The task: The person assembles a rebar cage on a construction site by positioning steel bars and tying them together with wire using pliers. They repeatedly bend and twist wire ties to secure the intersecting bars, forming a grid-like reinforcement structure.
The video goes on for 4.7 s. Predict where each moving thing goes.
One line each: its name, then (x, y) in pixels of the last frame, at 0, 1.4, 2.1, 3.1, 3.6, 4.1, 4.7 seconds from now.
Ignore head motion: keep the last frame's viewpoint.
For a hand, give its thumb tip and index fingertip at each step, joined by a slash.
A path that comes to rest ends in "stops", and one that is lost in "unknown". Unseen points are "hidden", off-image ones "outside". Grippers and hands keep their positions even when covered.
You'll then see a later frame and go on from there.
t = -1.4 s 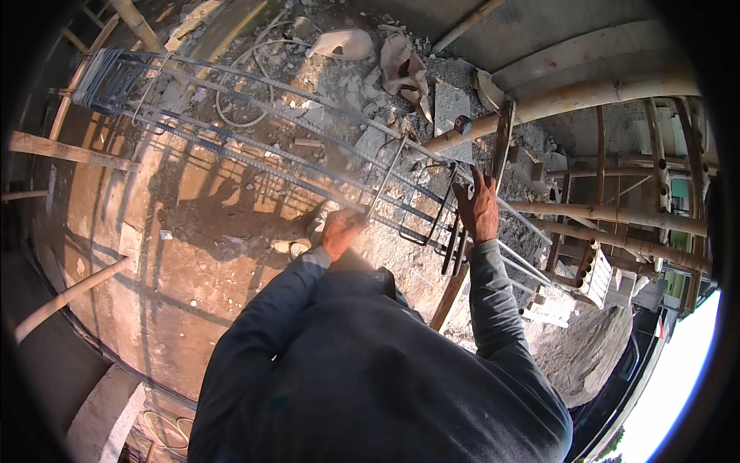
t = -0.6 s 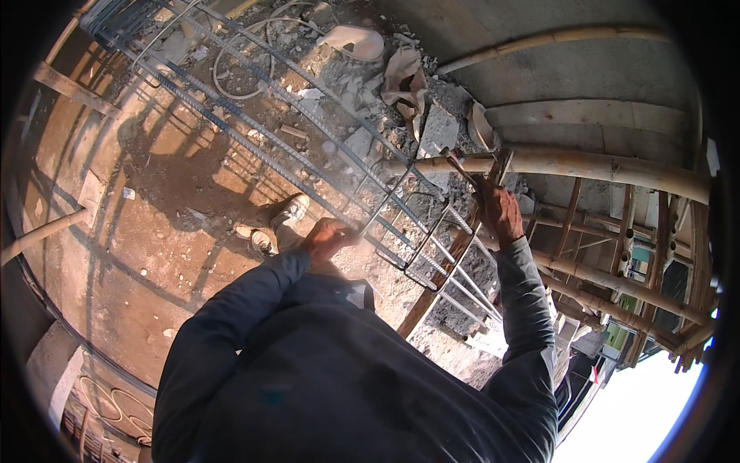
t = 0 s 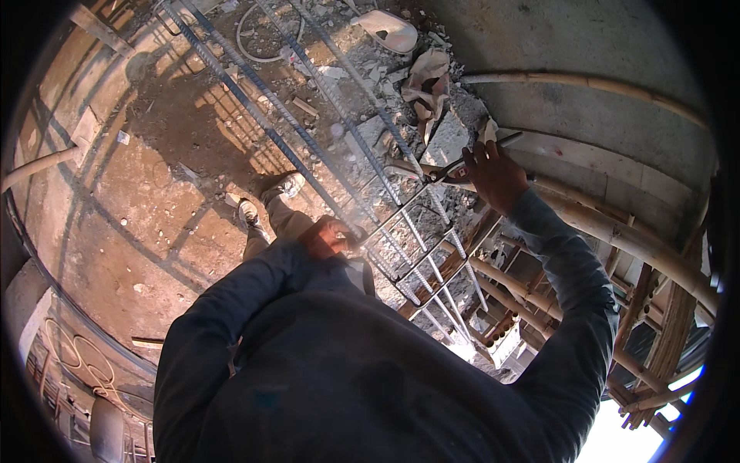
long-handled steel pliers: (465, 166) (440, 164) (438, 165) (448, 184) (477, 171) (442, 214) (485, 199)
left hand: (352, 247)/(356, 242) (350, 264)/(349, 251) (352, 263)/(353, 252) (347, 261)/(351, 250) (351, 256)/(351, 248) stops
right hand: (477, 171)/(472, 151) (447, 147)/(445, 141) (446, 147)/(441, 142) (467, 184)/(458, 179) (478, 206)/(479, 194) (443, 240)/(442, 239) (492, 217)/(479, 210)

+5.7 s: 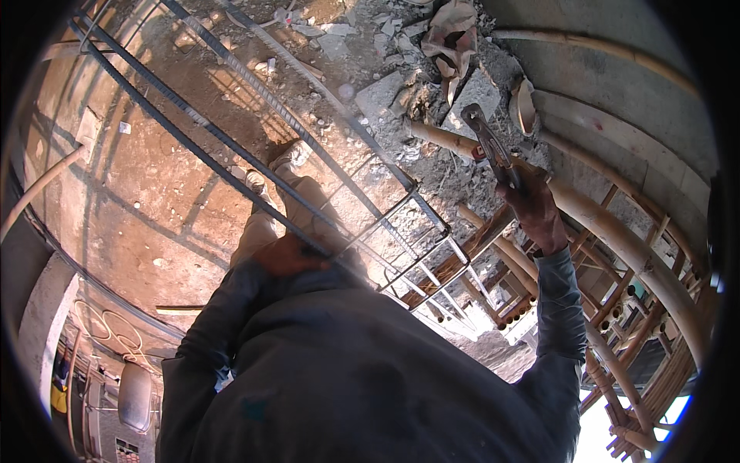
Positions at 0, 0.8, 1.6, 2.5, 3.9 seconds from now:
long-handled steel pliers: (491, 148) (457, 166) (462, 162) (471, 163) (471, 163)
left hand: (324, 267)/(329, 251) (333, 267)/(335, 255) (332, 267)/(338, 257) (336, 268)/(338, 255) (340, 263)/(336, 250)
right hand: (499, 191)/(502, 178) (512, 168)/(475, 141) (486, 147)/(476, 134) (514, 151)/(492, 132) (522, 179)/(531, 168)

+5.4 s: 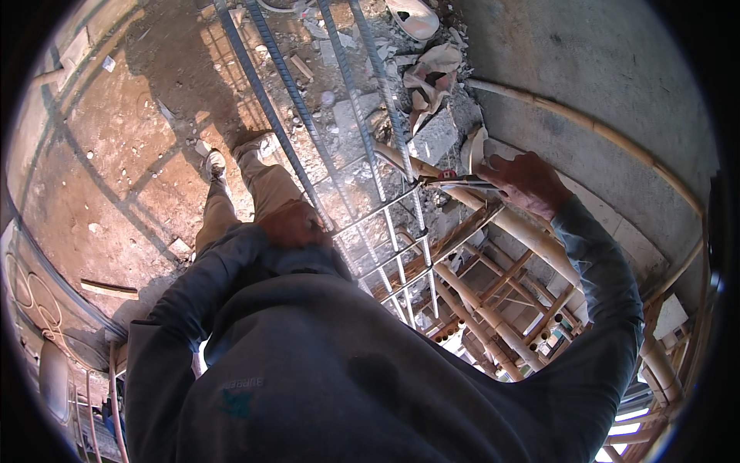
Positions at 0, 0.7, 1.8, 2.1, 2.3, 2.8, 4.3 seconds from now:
long-handled steel pliers: (465, 182) (471, 190) (444, 226) (421, 245) (405, 245) (387, 268) (353, 286)
left hand: (325, 244)/(319, 232) (326, 241)/(318, 233) (317, 243)/(318, 229) (302, 237)/(297, 220) (314, 241)/(319, 215) (419, 189)/(424, 170) (451, 148)/(461, 144)
right hand: (503, 190)/(493, 173) (495, 190)/(493, 198) (478, 240)/(457, 247) (442, 267)/(417, 254) (406, 278)/(390, 259) (355, 287)/(357, 268) (321, 290)/(323, 271)

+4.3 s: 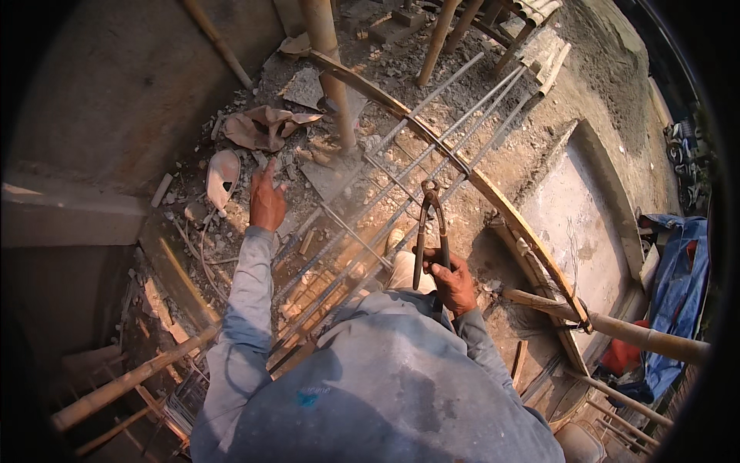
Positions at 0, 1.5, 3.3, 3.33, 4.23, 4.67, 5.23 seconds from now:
long-handled steel pliers: (431, 229) (443, 192) stops
thin piece of tie wire: hidden (565, 301) (469, 306) (467, 305) hidden hidden (384, 331)
left hand: (280, 179)/(273, 168) (543, 306)/(554, 289) (281, 438)/(271, 424) (278, 441)/(269, 427) (321, 416)/(326, 417) (310, 399)/(312, 400) (361, 333)/(363, 326)
right hand: (434, 265)/(425, 253) (564, 312)/(560, 310) (463, 317)/(460, 310) (463, 314)/(461, 309) (514, 259)/(507, 232) (516, 278)/(501, 263) (454, 333)/(439, 315)

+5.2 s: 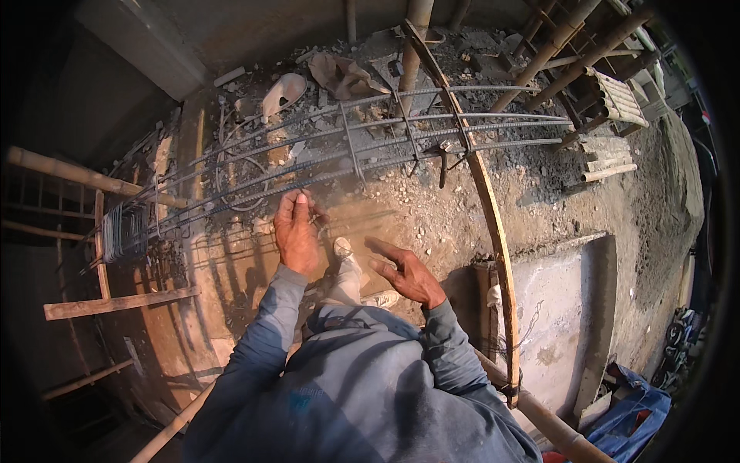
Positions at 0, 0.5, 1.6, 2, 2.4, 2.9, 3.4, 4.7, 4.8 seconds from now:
thin piece of tie wire: (317, 214) hidden (373, 179) (365, 189) (371, 181) (369, 182) (364, 198) (374, 185) (375, 184)
left hand: (298, 199)/(304, 197) (368, 185)/(357, 178) (364, 192)/(364, 187) (362, 195)/(364, 186) (363, 196)/(369, 185) (361, 182)/(371, 184) (365, 185)/(365, 186) (262, 257)/(267, 254) (219, 261)/(229, 259)
right hand: (376, 265)/(373, 242) (407, 201)/(406, 193) (382, 171)/(381, 174) (370, 186)/(369, 177) (364, 190)/(373, 177) (368, 196)/(369, 180) (375, 195)/(374, 191) (378, 192)/(377, 185) (382, 191)/(382, 180)

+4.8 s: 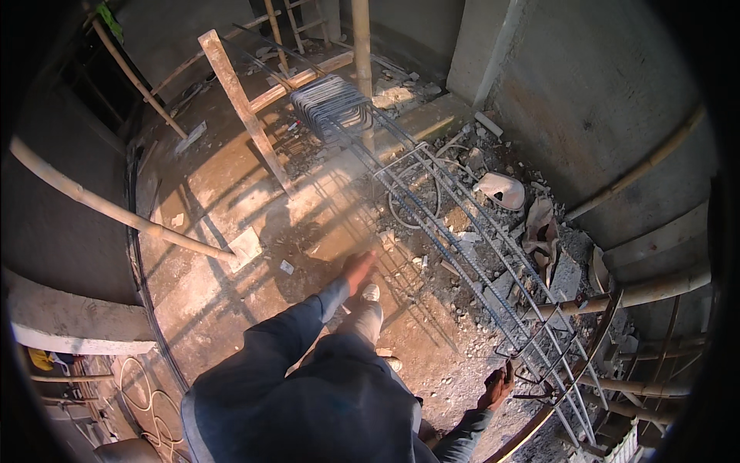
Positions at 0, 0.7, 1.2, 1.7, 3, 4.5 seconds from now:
thin piece of tie wire: (505, 359) (507, 371) (502, 371) (491, 363) (496, 362) (498, 362)
left hand: (375, 251)/(376, 254) (351, 152)/(351, 155) (344, 160)/(342, 159) (355, 153)/(351, 149) (497, 355)/(491, 359) (497, 355)/(491, 352)
right hand: (504, 369)/(509, 360) (510, 380)/(509, 379) (508, 385)/(507, 387) (492, 376)/(496, 369) (498, 375)/(497, 369) (502, 374)/(501, 366)

